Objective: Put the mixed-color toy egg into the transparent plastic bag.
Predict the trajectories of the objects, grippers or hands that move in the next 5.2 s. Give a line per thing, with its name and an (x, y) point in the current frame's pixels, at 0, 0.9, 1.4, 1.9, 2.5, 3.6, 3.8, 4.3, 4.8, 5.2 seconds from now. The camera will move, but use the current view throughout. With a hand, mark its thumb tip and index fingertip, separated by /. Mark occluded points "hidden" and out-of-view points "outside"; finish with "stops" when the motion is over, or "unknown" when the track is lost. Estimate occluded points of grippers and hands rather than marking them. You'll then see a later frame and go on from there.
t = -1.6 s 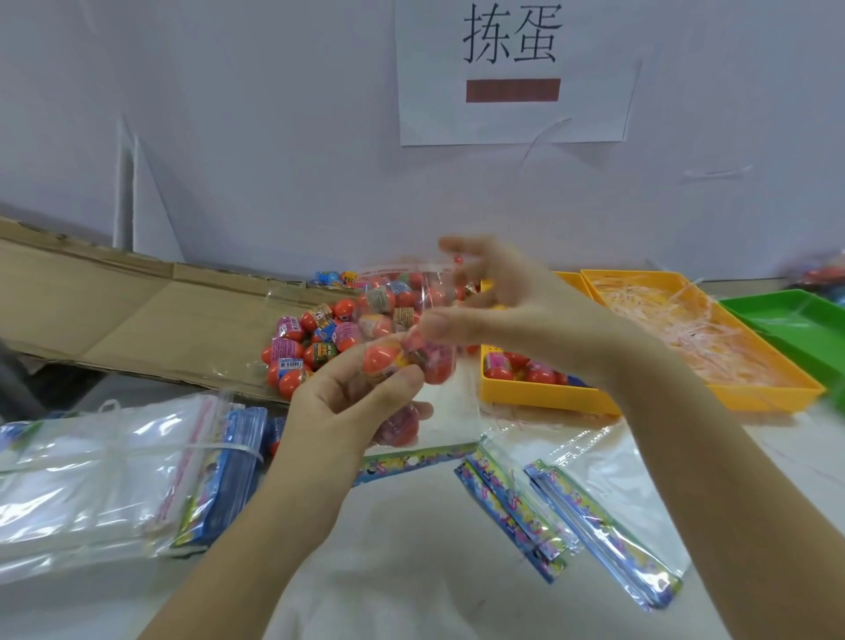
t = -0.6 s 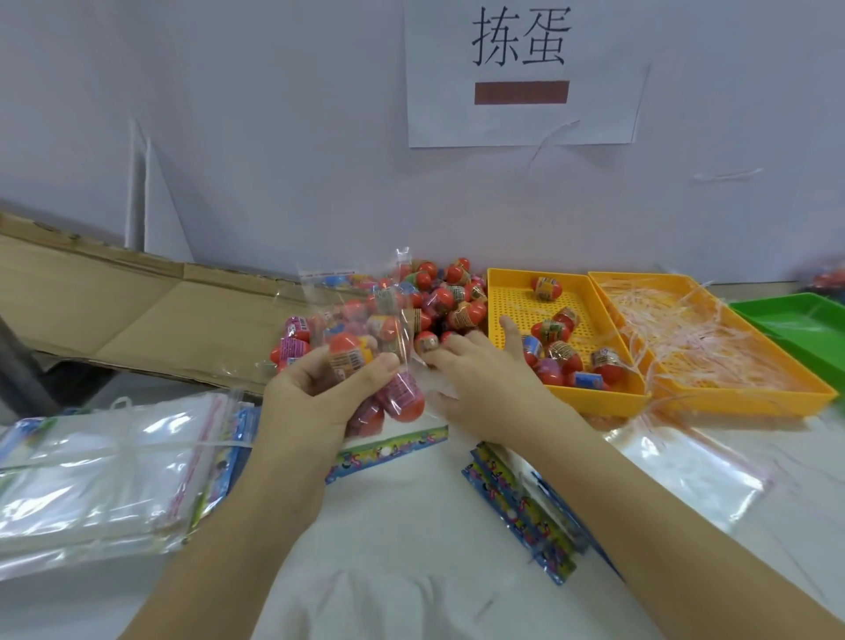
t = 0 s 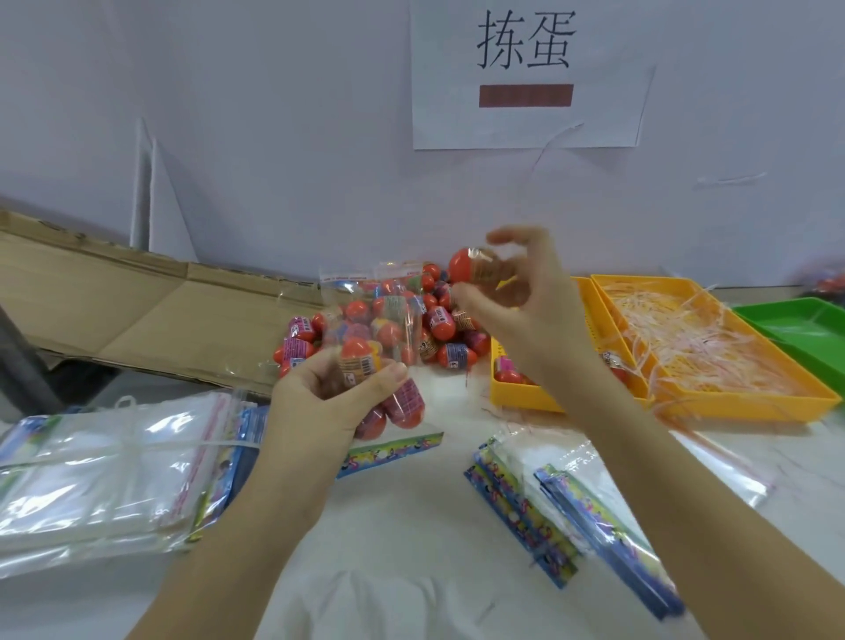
clear plastic bag with toy eggs: (376, 366) (417, 378) (419, 371) (413, 362) (422, 409) (451, 423) (448, 422) (439, 423) (441, 416) (451, 425)
red toy egg with brown label: (475, 267) (421, 309) (440, 362) (438, 354) hidden (475, 409) (472, 410) (464, 416) (467, 411) (475, 418)
left hand: (404, 370)/(394, 350) (447, 409)/(429, 371) (446, 402)/(436, 363) (435, 393)/(423, 349) (452, 402)/(445, 383) (381, 353)/(406, 339) (379, 354)/(397, 332) (383, 352)/(395, 332) (424, 388)/(437, 379) (375, 351)/(390, 339)
right hand: (450, 288)/(484, 241) (423, 296)/(408, 287) (424, 313)/(405, 341) (403, 317)/(402, 301) (441, 389)/(432, 367) (472, 360)/(474, 332) (468, 361)/(484, 310) (455, 389)/(440, 391) (457, 377)/(449, 385) (457, 381)/(451, 390)

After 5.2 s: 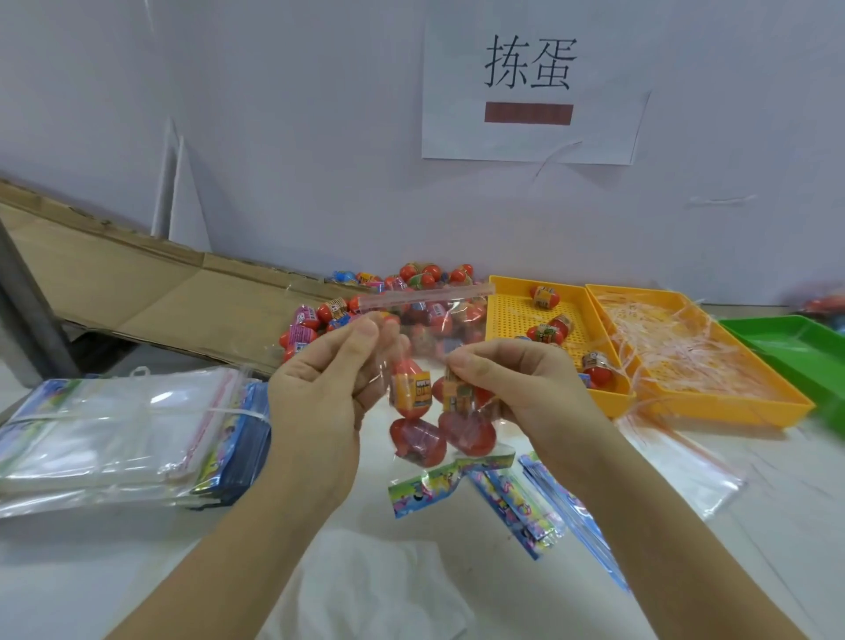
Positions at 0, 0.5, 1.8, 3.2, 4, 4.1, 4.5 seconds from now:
clear plastic bag with toy eggs: (440, 399) (438, 403) (408, 411) (362, 383) (390, 378) (394, 374) (382, 385)
red toy egg with brown label: (462, 393) (463, 393) (432, 406) (386, 385) (412, 372) (417, 369) (402, 380)
thin adhesive backing strip: (425, 294) (421, 296) (501, 332) hidden hidden hidden hidden
left hand: (374, 326)/(388, 318) (375, 335)/(383, 316) (363, 331)/(369, 313) (320, 338)/(326, 316) (337, 299)/(355, 301) (343, 290)/(365, 315) (348, 345)/(360, 336)
right hand: (448, 360)/(442, 367) (451, 355)/(450, 340) (547, 334)/(546, 337) (674, 281)/(630, 222) (419, 347)/(412, 342) (431, 345)/(417, 339) (428, 352)/(423, 355)

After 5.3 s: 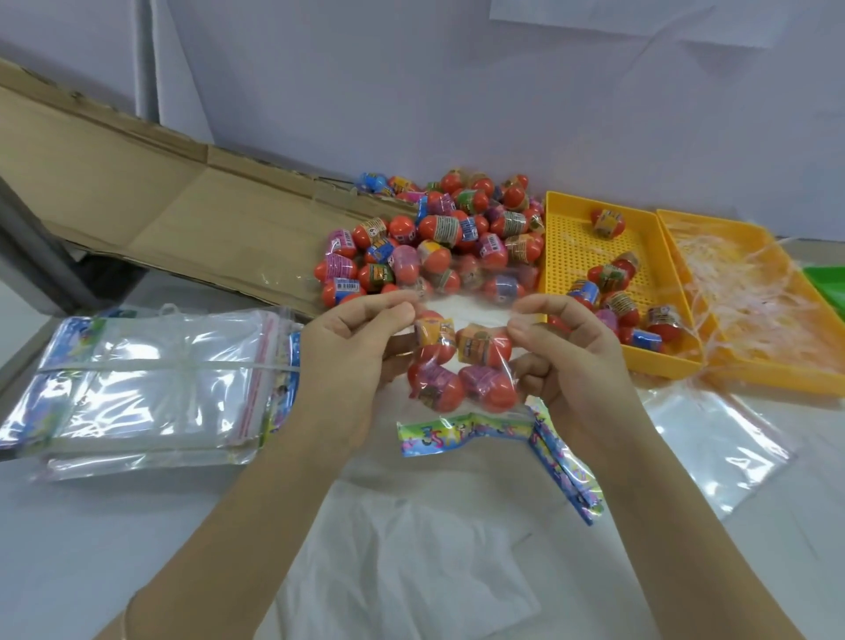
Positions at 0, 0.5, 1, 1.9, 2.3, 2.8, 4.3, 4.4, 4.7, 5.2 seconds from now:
clear plastic bag with toy eggs: (462, 359) (476, 378) (459, 373) (445, 368) (455, 353) (468, 354) (459, 384) (463, 371) (458, 368) (452, 379)
red toy egg with brown label: (485, 347) (503, 349) (485, 346) (471, 371) (482, 348) (491, 350) (497, 363) (499, 353) (491, 352) (482, 360)
left hand: (406, 313)/(418, 299) (422, 325)/(443, 323) (419, 309)/(441, 284) (415, 315)/(443, 314) (423, 313)/(441, 308) (422, 314)/(439, 302) (421, 317)/(465, 300) (424, 313)/(470, 287) (418, 331)/(454, 284) (418, 339)/(448, 266)
right hand: (504, 330)/(508, 313) (514, 331)/(521, 318) (499, 331)/(505, 320) (491, 328)/(493, 342) (495, 331)/(483, 324) (515, 335)/(504, 310) (512, 344)/(527, 345) (519, 333)/(521, 327) (507, 335)/(498, 304) (497, 343)/(487, 301)

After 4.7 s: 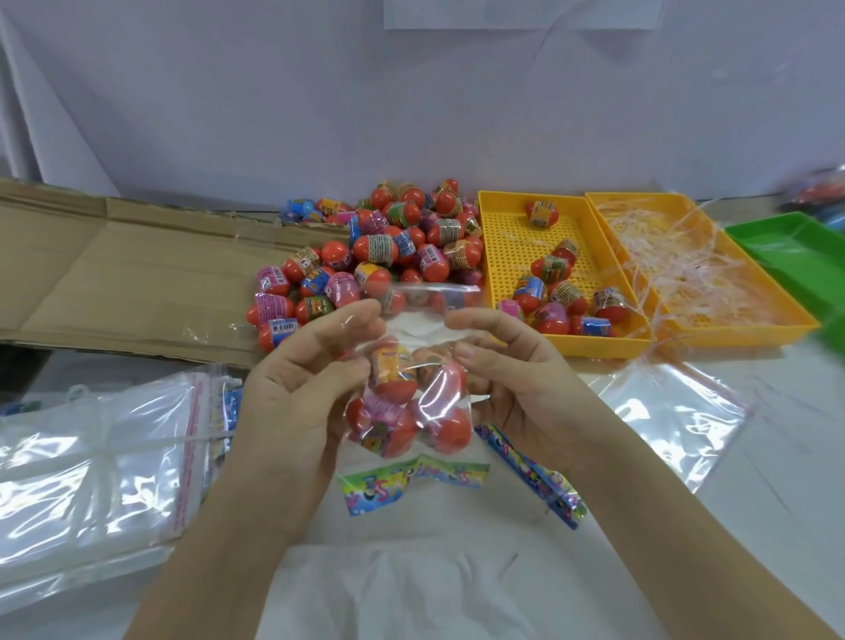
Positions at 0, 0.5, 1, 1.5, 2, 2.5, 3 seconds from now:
clear plastic bag with toy eggs: (409, 400) (412, 412) (411, 391) (419, 384) (416, 407) stops
left hand: (363, 366)/(387, 314) (364, 374)/(377, 296) (364, 350)/(391, 329) (353, 349)/(373, 314) (342, 365)/(349, 374) (318, 350)/(337, 381) (392, 400)/(361, 374)
right hand: (454, 354)/(439, 324) (446, 365)/(427, 322) (452, 351)/(438, 331) (464, 349)/(456, 323) (474, 362)/(486, 349) (469, 371)/(483, 356) (485, 365)/(484, 354)

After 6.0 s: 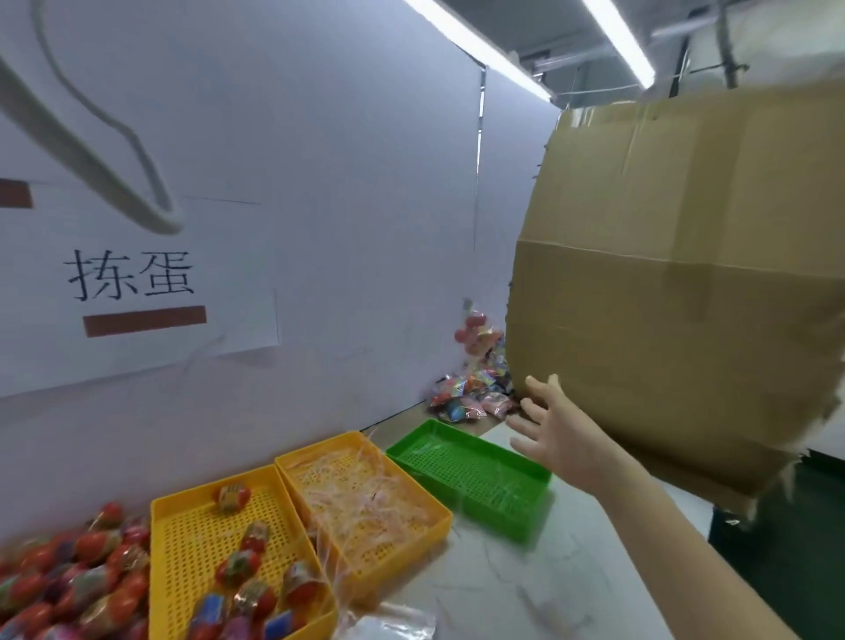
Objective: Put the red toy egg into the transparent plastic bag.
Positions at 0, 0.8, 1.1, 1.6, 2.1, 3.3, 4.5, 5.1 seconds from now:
clear plastic bag with colorful header: hidden outside outside (313, 534) outside outside outside outside

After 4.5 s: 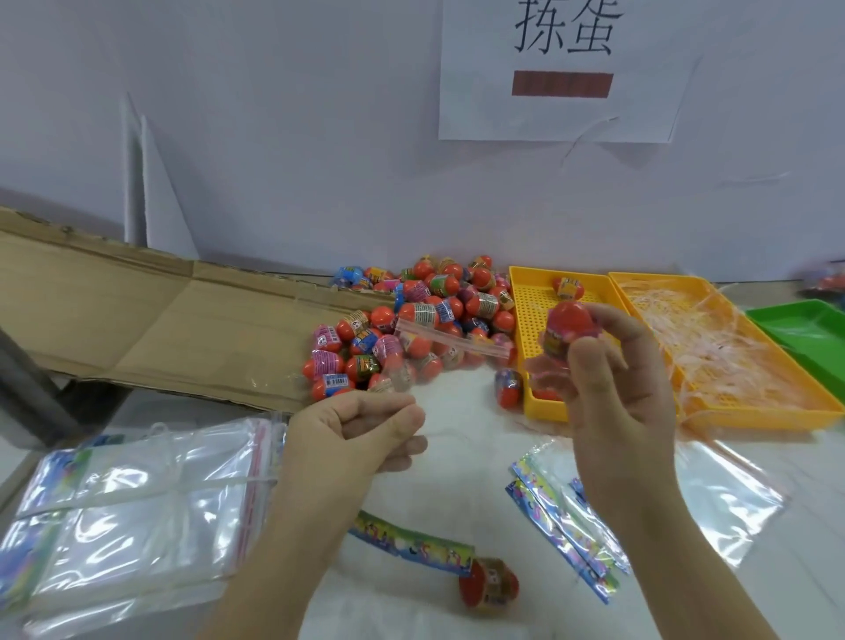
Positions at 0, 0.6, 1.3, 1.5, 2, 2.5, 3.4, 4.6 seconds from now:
clear plastic bag with colorful header: (429, 449) (443, 472) (454, 472) (432, 425) (420, 406) (361, 381) (382, 373) (438, 396)
red toy egg with pink label: (570, 327) (470, 395) (435, 428) (422, 424) (406, 410) (351, 406) hidden hidden
red toy egg with orange label: (488, 585) (488, 585) (488, 585) (488, 585) (488, 585) (438, 570) (514, 365) (458, 397)
left hand: (422, 420)/(420, 407) (460, 457)/(457, 392) (487, 432)/(471, 381) (418, 399)/(426, 362) (445, 407)/(436, 384) (329, 353)/(363, 358) (408, 393)/(378, 342) (456, 423)/(450, 381)
right hand: (592, 347)/(578, 306) (472, 402)/(467, 352) (469, 401)/(446, 371) (463, 419)/(490, 317) (441, 434)/(427, 399) (418, 625)/(403, 542) (508, 376)/(537, 317) (464, 399)/(476, 366)

